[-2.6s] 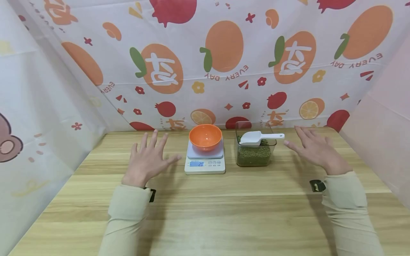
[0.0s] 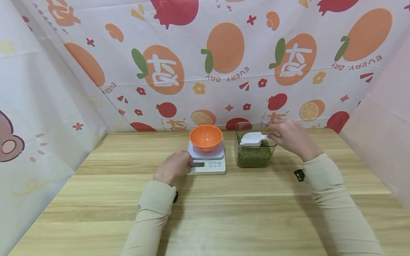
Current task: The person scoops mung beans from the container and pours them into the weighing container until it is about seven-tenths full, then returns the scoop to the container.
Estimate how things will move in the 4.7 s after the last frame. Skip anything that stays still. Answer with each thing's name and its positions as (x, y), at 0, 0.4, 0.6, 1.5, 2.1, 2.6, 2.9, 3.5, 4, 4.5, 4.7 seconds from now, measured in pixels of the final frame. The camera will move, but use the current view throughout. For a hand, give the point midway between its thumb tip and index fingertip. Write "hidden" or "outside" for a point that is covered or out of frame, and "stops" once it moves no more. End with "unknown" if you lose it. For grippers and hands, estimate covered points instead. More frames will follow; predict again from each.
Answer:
right hand: (257, 135) (253, 137) (251, 138) (251, 136) (256, 134) (255, 134) (255, 135) (252, 136) (249, 137) stops

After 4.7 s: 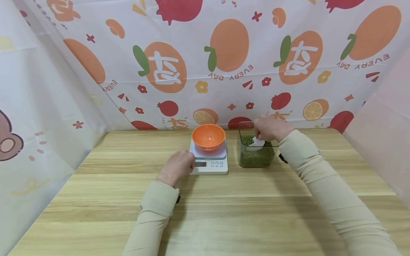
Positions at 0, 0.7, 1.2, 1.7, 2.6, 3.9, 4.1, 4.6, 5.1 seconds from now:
right hand: (250, 137) (247, 138) (247, 137) (247, 137) (248, 141) (248, 144) stops

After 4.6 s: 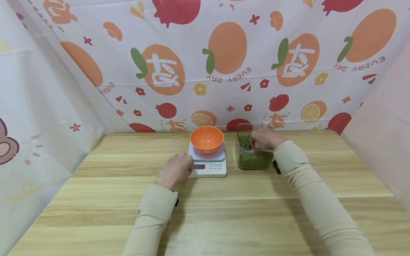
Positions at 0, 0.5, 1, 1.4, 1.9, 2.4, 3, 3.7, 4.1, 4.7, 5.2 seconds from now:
white plastic scoop: hidden (250, 146) (249, 144) (252, 141) (252, 139) (252, 140) (253, 137) (256, 135) (259, 130) stops
right hand: (247, 146) (245, 147) (245, 146) (250, 143) (249, 143) (251, 143) (251, 142) (255, 143) (258, 140) (257, 140) (255, 137)

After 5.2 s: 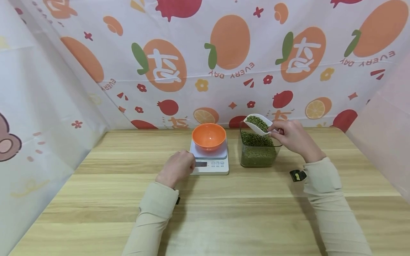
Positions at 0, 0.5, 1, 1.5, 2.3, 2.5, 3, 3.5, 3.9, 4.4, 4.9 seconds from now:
white plastic scoop: (259, 125) (254, 122) (246, 122) (240, 122) (233, 125) (232, 126) (230, 127) stops
right hand: (258, 134) (253, 130) (246, 129) (239, 129) (231, 130) (230, 131) (227, 132) stops

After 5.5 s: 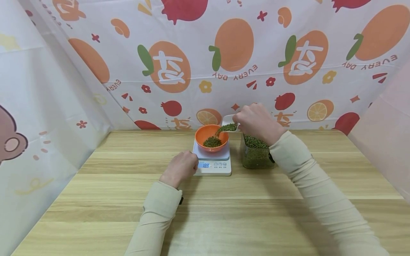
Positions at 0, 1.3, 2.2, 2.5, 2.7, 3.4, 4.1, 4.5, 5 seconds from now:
white plastic scoop: (231, 125) (227, 128) (227, 130) (228, 129) (230, 127) (237, 123) (242, 117) (246, 117) (251, 119)
right hand: (227, 124) (225, 124) (225, 127) (227, 125) (228, 125) (234, 124) (241, 118) (245, 118) (250, 121)

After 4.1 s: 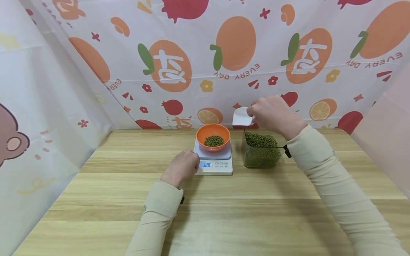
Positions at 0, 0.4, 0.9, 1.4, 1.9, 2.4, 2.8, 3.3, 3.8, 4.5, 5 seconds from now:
white plastic scoop: (243, 117) (248, 116) (253, 119) (255, 120) (260, 124) (265, 131) (267, 136) (269, 138) (271, 141) (272, 144) (270, 145)
right hand: (243, 118) (247, 118) (252, 121) (254, 121) (258, 124) (264, 130) (266, 133) (266, 135) (269, 135) (267, 137) (264, 138)

